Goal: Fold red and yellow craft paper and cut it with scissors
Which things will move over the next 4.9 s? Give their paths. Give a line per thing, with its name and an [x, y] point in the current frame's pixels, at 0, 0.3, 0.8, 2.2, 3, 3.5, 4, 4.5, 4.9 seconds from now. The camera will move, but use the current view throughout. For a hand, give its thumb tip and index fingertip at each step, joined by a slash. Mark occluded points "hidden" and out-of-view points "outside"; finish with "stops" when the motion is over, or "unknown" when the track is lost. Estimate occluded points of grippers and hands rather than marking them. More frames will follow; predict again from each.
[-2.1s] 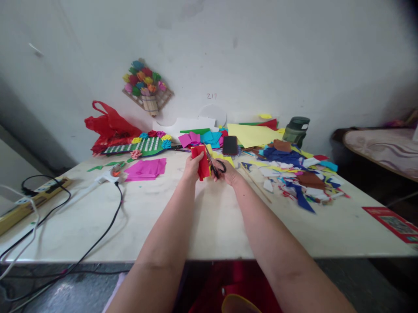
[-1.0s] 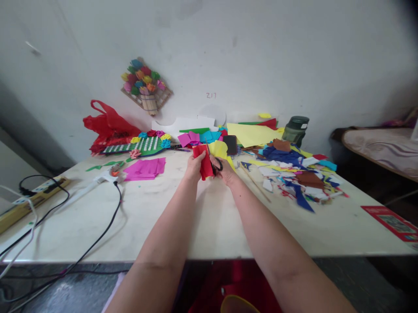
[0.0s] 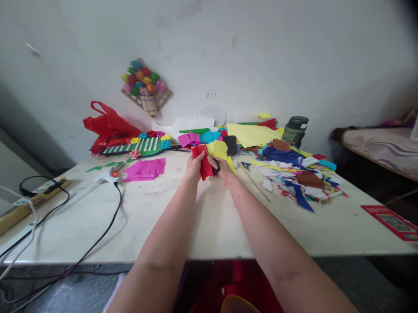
red craft paper square: [203, 163] [203, 163] [204, 163] [204, 163] [191, 162] [194, 164] [199, 164] [203, 163] [207, 160]
black-handled scissors: [214, 167] [214, 167] [214, 165] [214, 165] [221, 160] [217, 169] [216, 172] stops
long yellow craft paper strip: [219, 151] [219, 152] [220, 152] [221, 151] [212, 157] stops
left hand: [206, 151]/[203, 153] [206, 152]/[202, 154] [207, 152]/[204, 154] [207, 154]/[204, 156] [193, 153]/[190, 156] [198, 154]/[195, 157] [202, 154]/[199, 156] [201, 157]/[199, 157] [197, 154]/[198, 158]
right hand: [207, 157]/[211, 164] [207, 158]/[210, 165] [210, 157]/[213, 165] [209, 156]/[211, 165] [217, 162]/[223, 161] [215, 173]/[223, 169] [204, 161]/[208, 171] [215, 159]/[215, 166] [218, 157]/[218, 162]

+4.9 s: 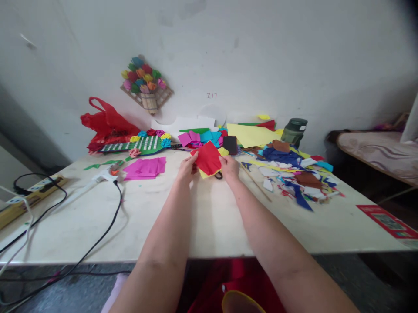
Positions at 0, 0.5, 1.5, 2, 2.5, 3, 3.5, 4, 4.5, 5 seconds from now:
red craft paper square: [208, 159] [208, 157] [216, 153] [221, 154] [224, 154] [221, 153] [223, 152] [222, 157] [217, 158] [220, 161]
small yellow craft paper piece: [202, 172] [204, 173] [199, 156] [158, 160] [157, 160] [157, 166] stops
left hand: [199, 154]/[199, 158] [199, 154]/[197, 159] [203, 155]/[202, 159] [160, 164]/[159, 161] [160, 156]/[162, 158] [200, 148]/[198, 152] [211, 162]/[209, 163] [209, 164]/[210, 162] [199, 160]/[199, 159] [188, 164]/[170, 165]
right hand: [220, 157]/[219, 161] [220, 157]/[219, 162] [229, 154]/[224, 159] [233, 154]/[229, 157] [232, 154]/[228, 157] [230, 154]/[226, 157] [231, 153]/[226, 156] [230, 153]/[227, 157] [227, 157]/[224, 152] [229, 157]/[225, 153]

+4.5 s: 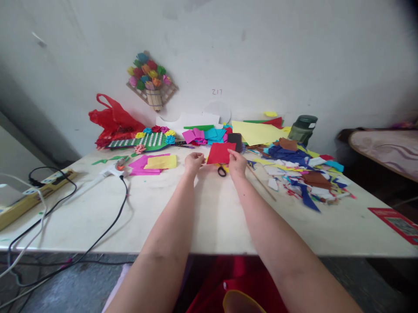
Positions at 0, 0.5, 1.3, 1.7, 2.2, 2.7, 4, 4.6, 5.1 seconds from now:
red craft paper square: [221, 154] [224, 158] [254, 154] [264, 159] stops
black-handled scissors: [222, 170] [222, 170] [222, 170] [223, 166] [220, 164] [223, 159] [247, 146] [243, 157] [239, 157]
left hand: [203, 157]/[203, 156] [191, 161]/[174, 161] [215, 164]/[213, 158] [214, 165]/[212, 159] [212, 165]/[209, 156] [211, 163]/[205, 163] [206, 164]/[208, 160] [226, 171]/[227, 167] [225, 170]/[225, 165]
right hand: [232, 154]/[228, 149] [234, 155]/[229, 151] [251, 160]/[256, 156] [229, 159]/[231, 157] [219, 168]/[220, 165] [225, 167]/[224, 159] [245, 148]/[244, 150] [239, 153]/[239, 156] [236, 155]/[238, 160]

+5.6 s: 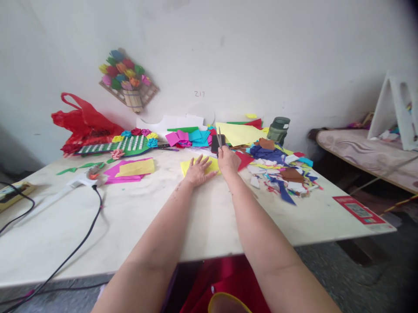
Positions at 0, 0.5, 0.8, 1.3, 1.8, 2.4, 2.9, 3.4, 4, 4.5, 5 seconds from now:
red craft paper square: [244, 160] [244, 160] [244, 160] [244, 160] [244, 160] [244, 160] [244, 160] [236, 160] [176, 155] [170, 166] [165, 167]
black-handled scissors: [219, 145] [209, 158] [204, 164] [201, 165] [214, 174] stops
left hand: [215, 171]/[212, 163] [197, 164]/[190, 164] [193, 171]/[192, 168] [184, 160]/[184, 161] [186, 158]/[183, 164] [173, 162]/[175, 165] [175, 161]/[175, 165] [171, 162]/[172, 165] [172, 162]/[170, 156] [174, 168]/[173, 159] [174, 169]/[175, 160]
right hand: [221, 149]/[222, 151] [212, 164]/[211, 162] [208, 171]/[208, 169] [202, 166]/[207, 167] [188, 175]/[185, 169] [204, 171]/[205, 167] [211, 166]/[212, 165] [219, 163]/[226, 163] [186, 176]/[184, 161] [182, 181]/[182, 168] [182, 181]/[179, 167]

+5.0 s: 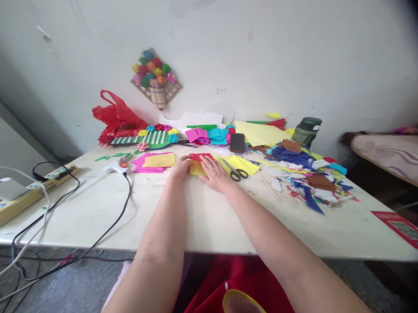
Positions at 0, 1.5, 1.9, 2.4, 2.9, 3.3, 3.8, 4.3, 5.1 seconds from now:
right hand: [201, 176]/[199, 162] [196, 183]/[195, 174] [195, 183]/[194, 173] [195, 184]/[194, 174] [195, 185]/[194, 179] [200, 172]/[198, 164] [195, 181]/[192, 172] [194, 181]/[192, 172] unknown

